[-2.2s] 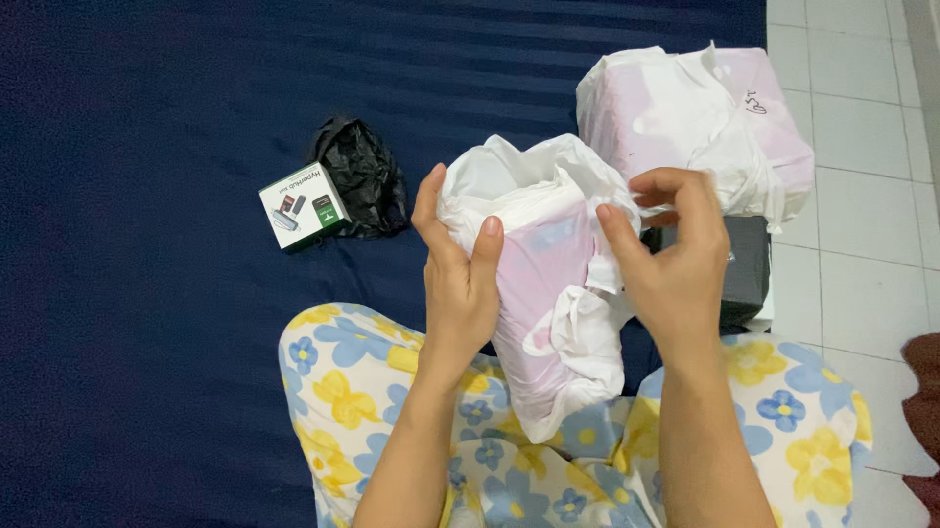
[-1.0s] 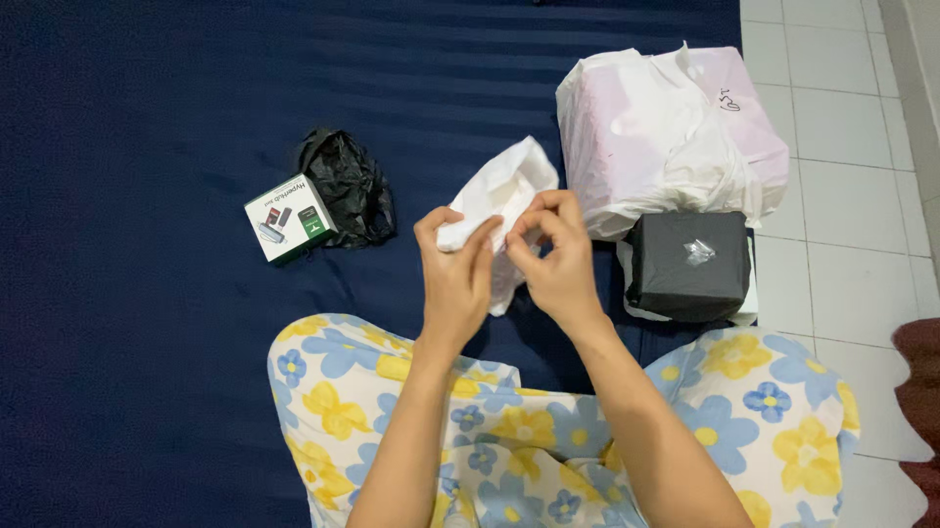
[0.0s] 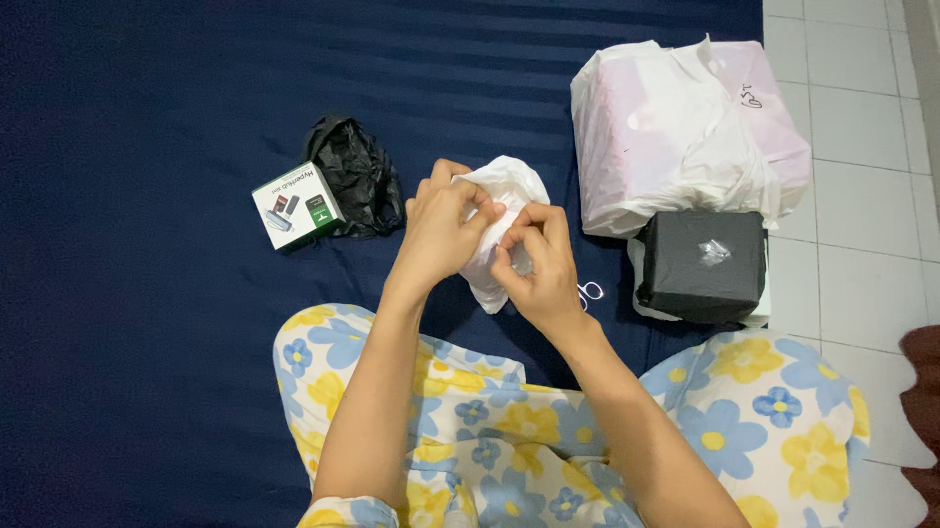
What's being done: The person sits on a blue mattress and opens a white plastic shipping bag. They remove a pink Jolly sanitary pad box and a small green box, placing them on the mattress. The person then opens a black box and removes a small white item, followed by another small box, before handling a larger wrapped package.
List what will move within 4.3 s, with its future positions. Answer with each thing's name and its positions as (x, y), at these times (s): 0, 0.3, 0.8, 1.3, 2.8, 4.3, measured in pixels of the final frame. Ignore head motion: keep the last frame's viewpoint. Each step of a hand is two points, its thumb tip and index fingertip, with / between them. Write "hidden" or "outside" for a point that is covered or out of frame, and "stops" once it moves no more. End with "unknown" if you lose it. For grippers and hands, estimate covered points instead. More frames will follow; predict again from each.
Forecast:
white plastic bag: (499, 220) (502, 221) (486, 213) (533, 215) (560, 190) (524, 206)
left hand: (502, 209)/(488, 207) (503, 206)/(489, 208) (468, 175)/(452, 171) (473, 175)/(462, 181) (484, 259)/(439, 214) (469, 252)/(476, 242)
right hand: (497, 253)/(509, 244) (509, 252)/(522, 225) (512, 258)/(513, 248) (720, 248)/(724, 241) (618, 200)/(658, 154) (528, 265)/(528, 241)

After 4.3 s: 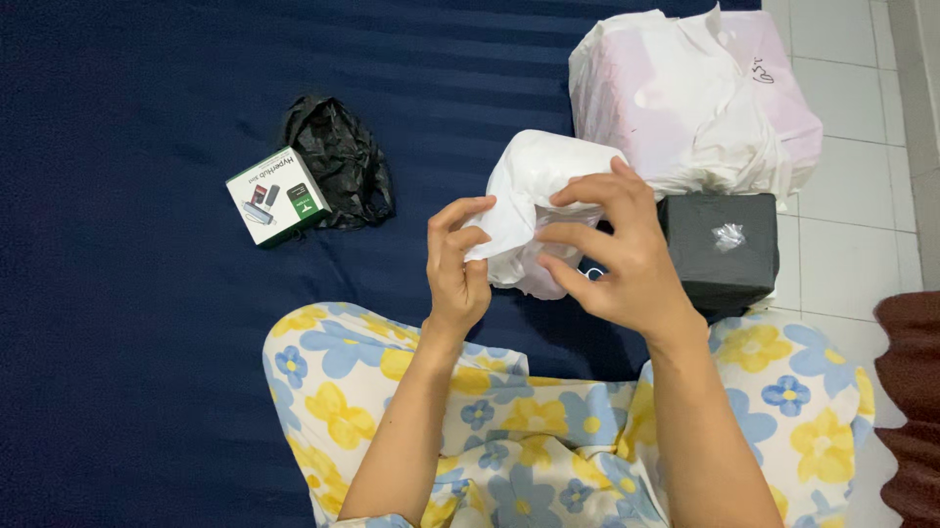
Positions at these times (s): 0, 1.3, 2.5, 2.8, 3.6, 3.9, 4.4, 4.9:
white plastic bag: (539, 198) (549, 270) (553, 295) (521, 288) (522, 294) (515, 200) (487, 205) (490, 206)
left hand: (476, 248)/(484, 237) (492, 237)/(497, 229) (541, 237)/(535, 226) (469, 238)/(430, 199) (482, 234)/(478, 208) (492, 215)/(478, 172) (484, 209)/(454, 188) (482, 209)/(454, 170)
right hand: (546, 263)/(548, 238) (758, 193)/(765, 187) (741, 274)/(740, 230) (735, 241)/(737, 213) (499, 251)/(512, 207) (516, 223)/(557, 163) (502, 223)/(517, 210) (516, 214)/(519, 209)

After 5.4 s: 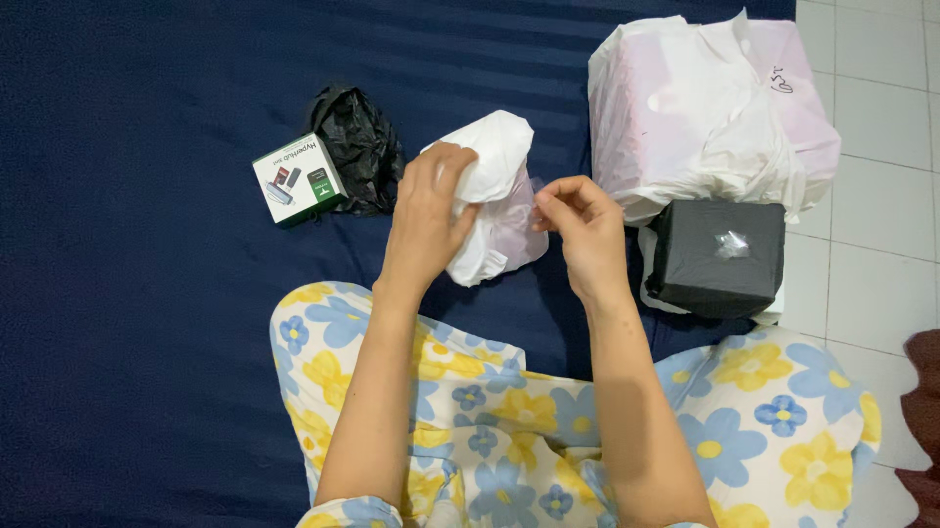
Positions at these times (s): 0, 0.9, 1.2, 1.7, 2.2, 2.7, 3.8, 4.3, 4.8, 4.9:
white plastic bag: (492, 195) (476, 188) (509, 197) (511, 180) (507, 208) (540, 195) (550, 174) (556, 179) (568, 194) (568, 192)
left hand: (475, 205)/(470, 155) (397, 131)/(426, 123) (450, 147)/(472, 134) (410, 180)/(451, 133) (496, 184)/(486, 156) (542, 230)/(475, 162) (533, 222)/(520, 219) (534, 231)/(524, 223) (532, 239)/(525, 229) (521, 236)/(517, 226)
right hand: (542, 197)/(541, 196) (758, 182)/(764, 174) (765, 245)/(764, 235) (782, 274)/(737, 231) (586, 241)/(615, 181) (552, 226)/(596, 155) (554, 221)/(564, 211) (563, 226)/(575, 221) (575, 225)/(585, 222) (578, 229)/(584, 230)

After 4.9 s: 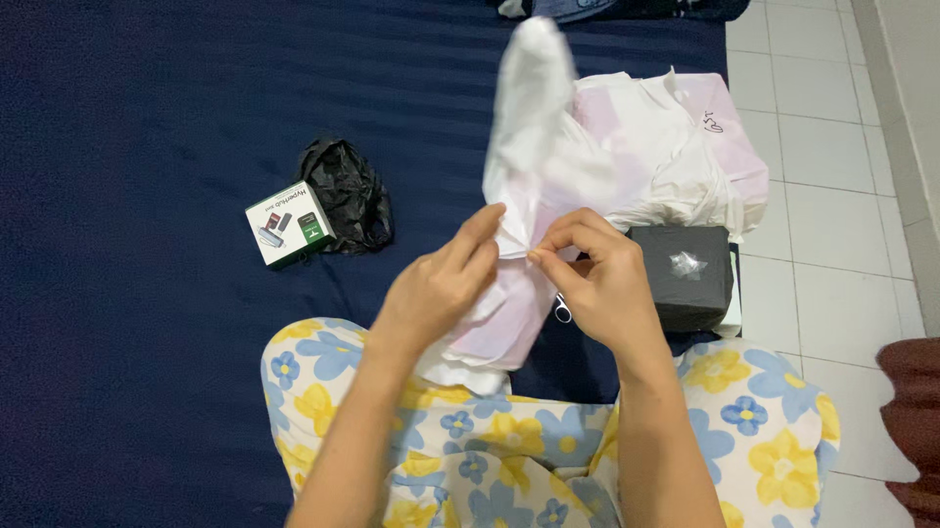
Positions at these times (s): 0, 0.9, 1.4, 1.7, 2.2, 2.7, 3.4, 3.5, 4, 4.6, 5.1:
white plastic bag: (526, 220) (502, 252) (498, 271) (519, 270) (522, 276) (520, 274) (461, 235) (461, 246) (475, 218) (470, 226) (474, 238)
pink Jolly pack: hidden hidden hidden hidden hidden hidden (424, 221) (434, 243) stops
left hand: (488, 260)/(483, 251) (505, 252)/(514, 261) (481, 288)/(479, 286) (528, 301)/(522, 306) (569, 323)/(554, 339) (499, 249)/(497, 249) (340, 185)/(370, 174) (388, 217)/(381, 192) (426, 257)/(433, 220) (446, 272)/(452, 248) (428, 342)/(430, 283)
right hand: (537, 252)/(543, 253) (527, 266)/(533, 262) (685, 241)/(694, 223) (700, 265)/(704, 264) (702, 291)/(684, 265) (548, 285)/(549, 294) (578, 186)/(573, 167) (560, 208)/(581, 177) (487, 267)/(505, 189) (488, 244)/(495, 216) (511, 245)/(503, 212)

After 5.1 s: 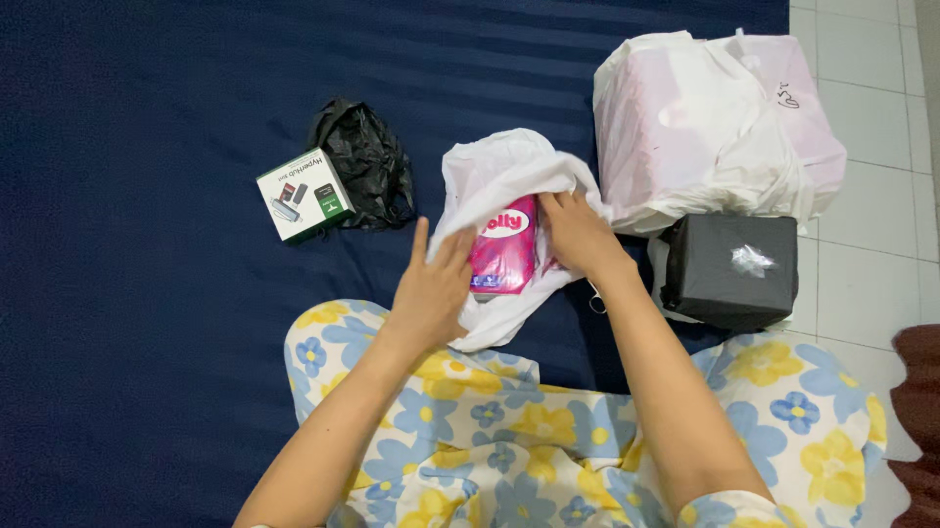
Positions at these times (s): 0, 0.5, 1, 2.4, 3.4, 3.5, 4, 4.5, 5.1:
white plastic bag: (514, 220) (510, 226) (520, 231) (522, 189) (518, 206) (517, 205) (456, 146) (468, 151) (472, 156)
pink Jolly pack: (502, 246) (502, 246) (502, 267) (260, 210) (230, 277) stops
white and green HyperHub box: (305, 197) (305, 197) (305, 197) (305, 197) (305, 197) (305, 197) (305, 197) (310, 183) (280, 181)
left hand: (459, 333)/(462, 268) (460, 327)/(444, 252) (459, 332)/(452, 264) (278, 250)/(237, 210) (467, 221)/(445, 225) (464, 216)/(462, 210) (379, 141)/(370, 138) (367, 244)/(325, 159) (351, 220)/(260, 178)
right hand: (549, 226)/(540, 188) (527, 284)/(522, 257) (450, 294)/(510, 224) (367, 302)/(370, 183) (514, 212)/(554, 169) (542, 207)/(556, 180) (565, 119)/(571, 70) (396, 205)/(404, 144) (406, 204)/(408, 152)

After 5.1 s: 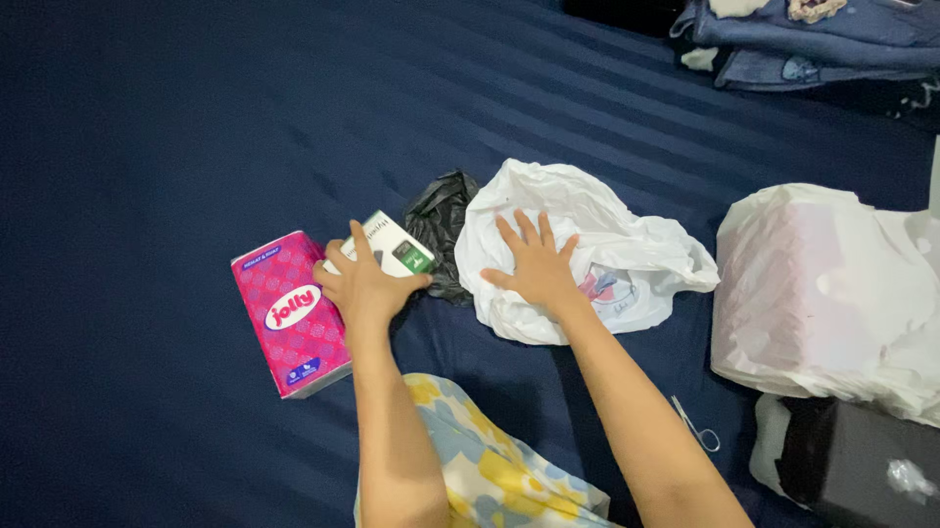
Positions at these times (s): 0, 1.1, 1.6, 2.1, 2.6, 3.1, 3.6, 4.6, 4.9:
white plastic bag: (576, 252) (540, 222) (540, 241) (541, 225) (476, 187) (524, 214) stops
white and green HyperHub box: (385, 252) (445, 240) (454, 265) (535, 352) stops
black wrapped box: (867, 462) (867, 462) (867, 462) (867, 462) (867, 462) (867, 462) (912, 480) (618, 327) (645, 359)
small flat white and pale green package: hidden hidden hidden hidden outside outside (900, 483) (833, 452) (875, 515)
left hand: (431, 284)/(353, 222) (484, 276)/(431, 200) (476, 275)/(421, 215) (602, 330)/(602, 279) (551, 251)/(535, 209) (803, 387)/(795, 341) outside (640, 360)/(614, 289) (808, 516)/(782, 404)
right hand: (488, 275)/(501, 221) (488, 268)/(479, 227) (564, 325)/(569, 284) outside outside outside outside (858, 464)/(896, 453) outside

